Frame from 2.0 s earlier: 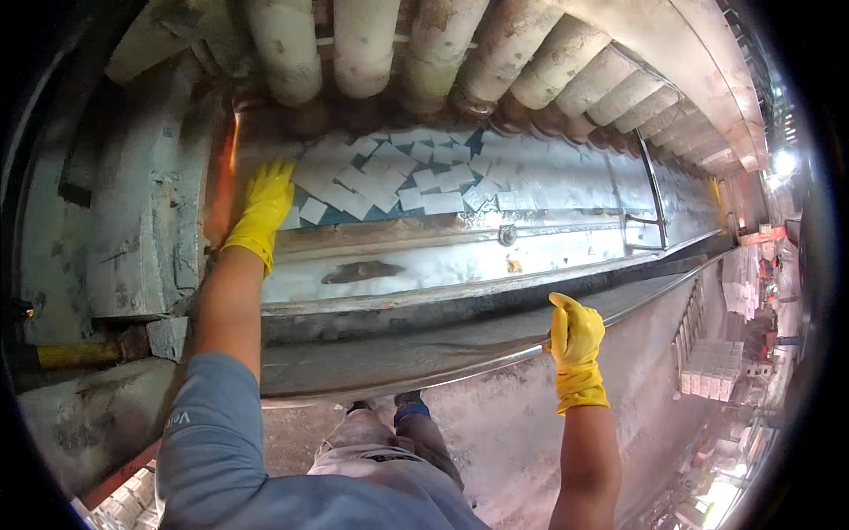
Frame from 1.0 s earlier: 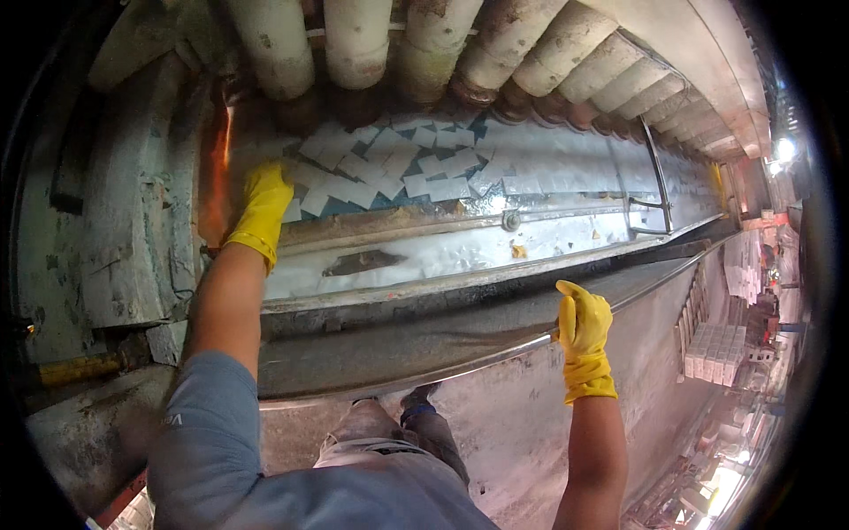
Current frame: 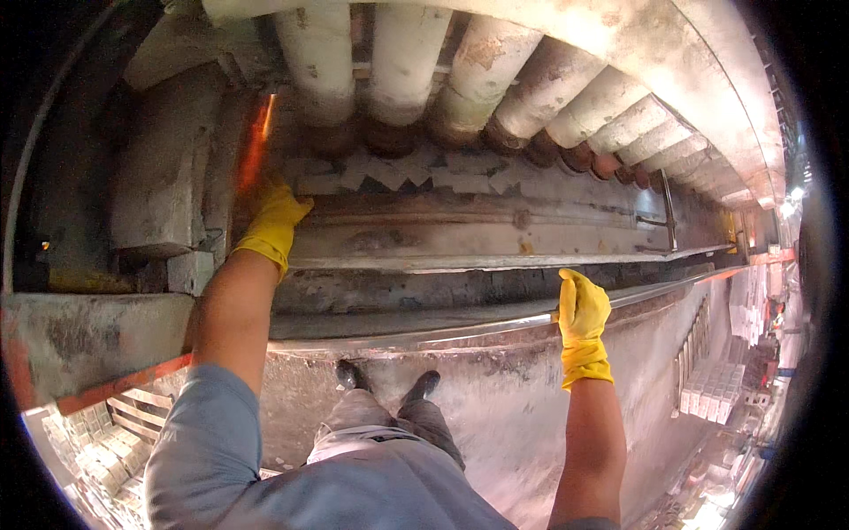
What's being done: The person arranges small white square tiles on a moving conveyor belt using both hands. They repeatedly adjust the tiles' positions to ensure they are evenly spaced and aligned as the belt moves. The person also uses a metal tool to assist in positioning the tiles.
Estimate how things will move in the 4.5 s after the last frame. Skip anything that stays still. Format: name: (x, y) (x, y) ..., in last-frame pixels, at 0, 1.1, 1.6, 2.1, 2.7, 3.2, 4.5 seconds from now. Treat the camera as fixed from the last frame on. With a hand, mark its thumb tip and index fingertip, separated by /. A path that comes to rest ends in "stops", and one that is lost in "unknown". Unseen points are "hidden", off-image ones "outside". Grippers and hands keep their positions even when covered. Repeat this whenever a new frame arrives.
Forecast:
long hinged steel splash guard: (444, 325) (478, 298) (464, 294) (466, 316) (460, 333) (465, 355) (487, 357)
left hand: (308, 198)/(280, 171) (289, 246)/(271, 245) (304, 227)/(289, 209) (301, 151)/(287, 136) (302, 179)/(291, 160) (308, 188)/(291, 164) (384, 268)/(369, 229)
right hand: (567, 279)/(567, 272) (552, 233)/(561, 237) (561, 242)/(562, 247) (568, 280)/(567, 269) (571, 300)/(570, 289) (568, 327)/(569, 314) (566, 324)/(567, 318)

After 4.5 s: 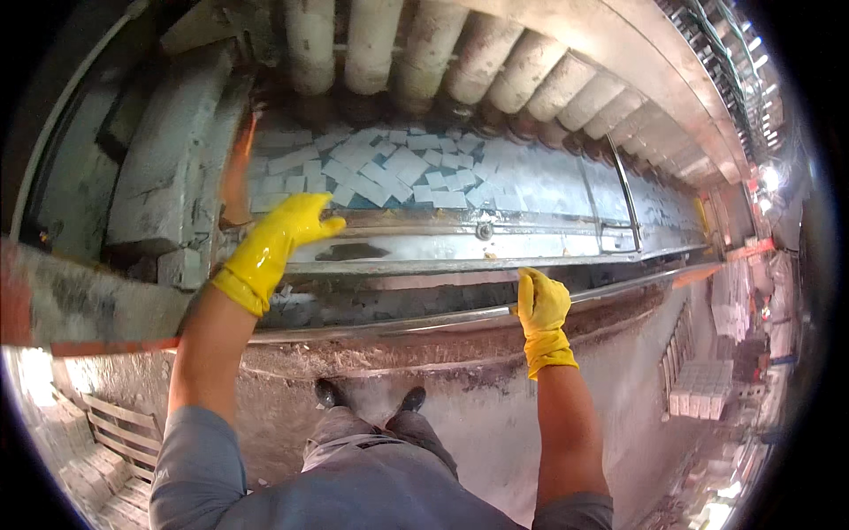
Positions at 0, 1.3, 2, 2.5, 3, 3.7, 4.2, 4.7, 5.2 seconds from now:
long hinged steel splash guard: (444, 318) (453, 303) (441, 289) (463, 273) (467, 272) (475, 300) (494, 317) (493, 314) (502, 317)
left hand: (339, 226)/(327, 196) (242, 246)/(227, 254) (243, 226)/(226, 237) (241, 216)/(224, 226) (243, 224)/(225, 232) (331, 210)/(330, 196) (338, 199)/(344, 185) (370, 200)/(364, 183) (386, 202)/(380, 183)
right hand: (523, 276)/(524, 273) (575, 235)/(578, 239) (571, 219)/(575, 226) (568, 206)/(573, 215) (571, 207)/(578, 212) (590, 237)/(589, 240) (592, 248)/(591, 251) stops

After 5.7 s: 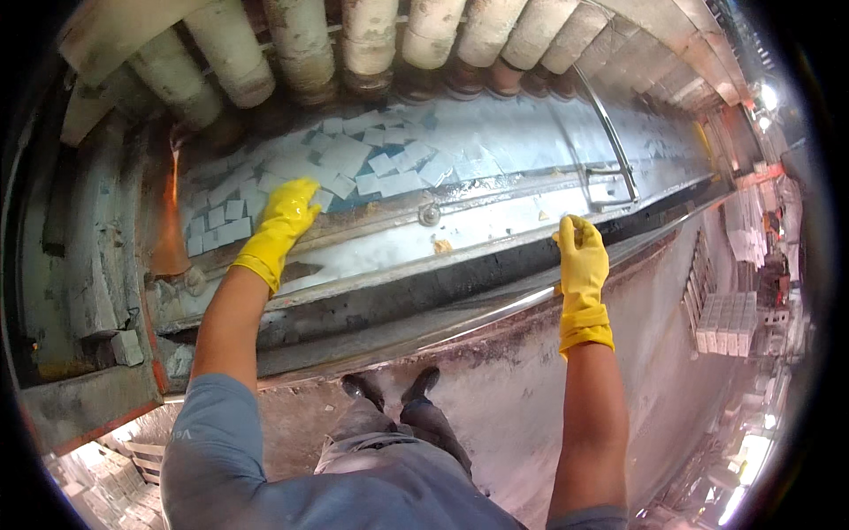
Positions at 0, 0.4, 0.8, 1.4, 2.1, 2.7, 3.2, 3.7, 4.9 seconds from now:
long hinged steel splash guard: (464, 314) (461, 312) (460, 315) (451, 315) (524, 287) (529, 287) (547, 284) (556, 274) (643, 238)
left hand: (318, 209)/(317, 190) (317, 210)/(319, 184) (321, 211)/(318, 189) (334, 253)/(331, 230) (309, 356)/(292, 331) (284, 353)/(264, 326) (298, 367)/(288, 335) (432, 348)/(434, 304) (551, 165)/(552, 144)
right hand: (566, 220)/(569, 220) (567, 222)/(571, 221) (565, 221)/(570, 218) (563, 214)/(568, 213) (555, 197)/(564, 201) (546, 221)/(553, 209) (595, 227)/(599, 215) (602, 233)/(606, 218) (654, 218)/(655, 205)

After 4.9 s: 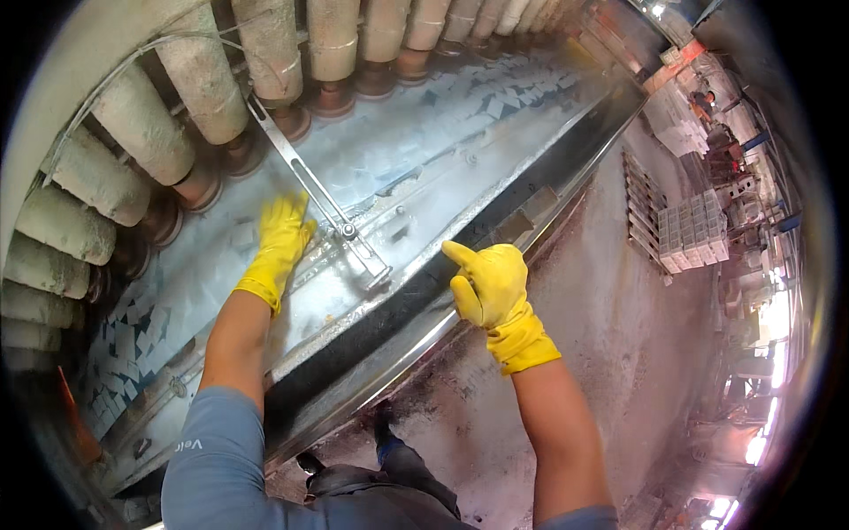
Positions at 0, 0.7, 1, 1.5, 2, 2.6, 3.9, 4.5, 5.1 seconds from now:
long hinged steel splash guard: (424, 331) (407, 340) (412, 342) (416, 335) (389, 340) (307, 411) (382, 335) (406, 340) (411, 352)
left hand: (309, 227)/(303, 198) (304, 265)/(297, 229) (317, 250)/(302, 212) (320, 255)/(301, 214) (223, 412)/(203, 368) (118, 470)/(106, 460) (206, 392)/(183, 360) (326, 249)/(314, 213) (322, 258)/(309, 219)
right hand: (446, 277)/(447, 245) (453, 272)/(452, 245) (456, 270)/(455, 245) (445, 267)/(446, 244) (447, 245)/(447, 230) (350, 292)/(360, 273) (440, 222)/(442, 215) (446, 249)/(449, 238) (446, 277)/(449, 262)

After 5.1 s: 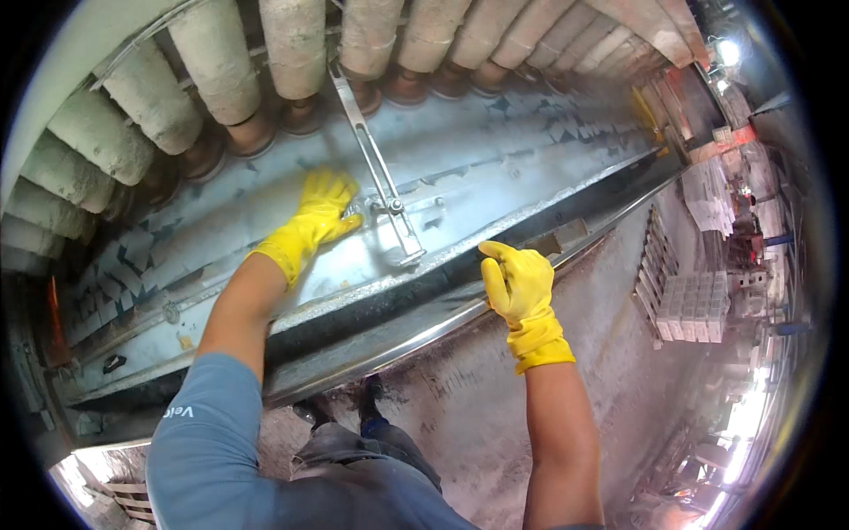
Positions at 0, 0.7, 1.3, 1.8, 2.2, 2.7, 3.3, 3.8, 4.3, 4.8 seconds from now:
long hinged steel splash guard: (431, 322) (429, 321) (415, 326) (393, 320) (348, 333) (286, 378) (226, 375) (272, 342) (311, 325) (317, 335)
left hand: (359, 219)/(356, 180) (358, 244)/(348, 194) (332, 265)/(315, 210) (323, 278)/(314, 223) (219, 405)/(193, 367) (93, 402)/(82, 396) (77, 372)/(71, 362) (84, 367)/(76, 356) (238, 265)/(238, 230) (281, 252)/(273, 213)
right hand: (483, 261)/(488, 248) (485, 253)/(489, 242) (486, 248)/(488, 238) (489, 239)/(491, 232) (492, 230)/(496, 221) (443, 255)/(445, 239) (297, 263)/(315, 253) (326, 255)/(338, 245) (368, 261)/(380, 260) (368, 281)/(380, 265)

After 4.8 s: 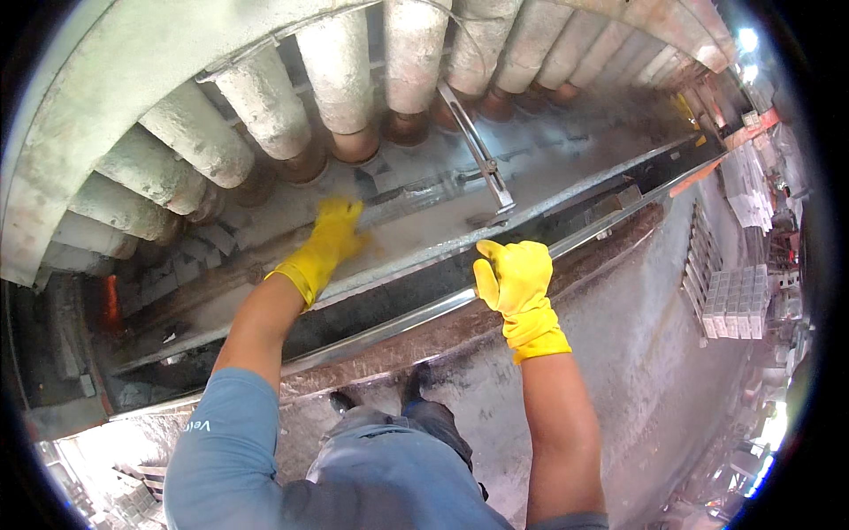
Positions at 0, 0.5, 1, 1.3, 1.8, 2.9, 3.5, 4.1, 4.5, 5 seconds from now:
long hinged steel splash guard: (424, 313) (431, 322) (435, 334) (432, 334) (432, 335) (414, 333) (327, 376) (274, 381) (234, 391) (239, 402)
left hand: (367, 238)/(359, 201) (364, 198)/(348, 187) (348, 180)/(343, 177) (361, 199)/(361, 196) (372, 221)/(373, 206) (200, 376)/(188, 348) (123, 373)/(116, 371) (116, 368)/(113, 368) (112, 370)/(106, 370) (117, 382)/(112, 381)
right hand: (475, 262)/(485, 248) (475, 282)/(484, 265) (471, 297)/(479, 282) (471, 299)/(478, 284) (473, 295)/(479, 281) (483, 269)/(488, 262) (396, 257)/(425, 248) (402, 238)/(432, 232) (391, 234)/(426, 222) (399, 253)/(441, 229)

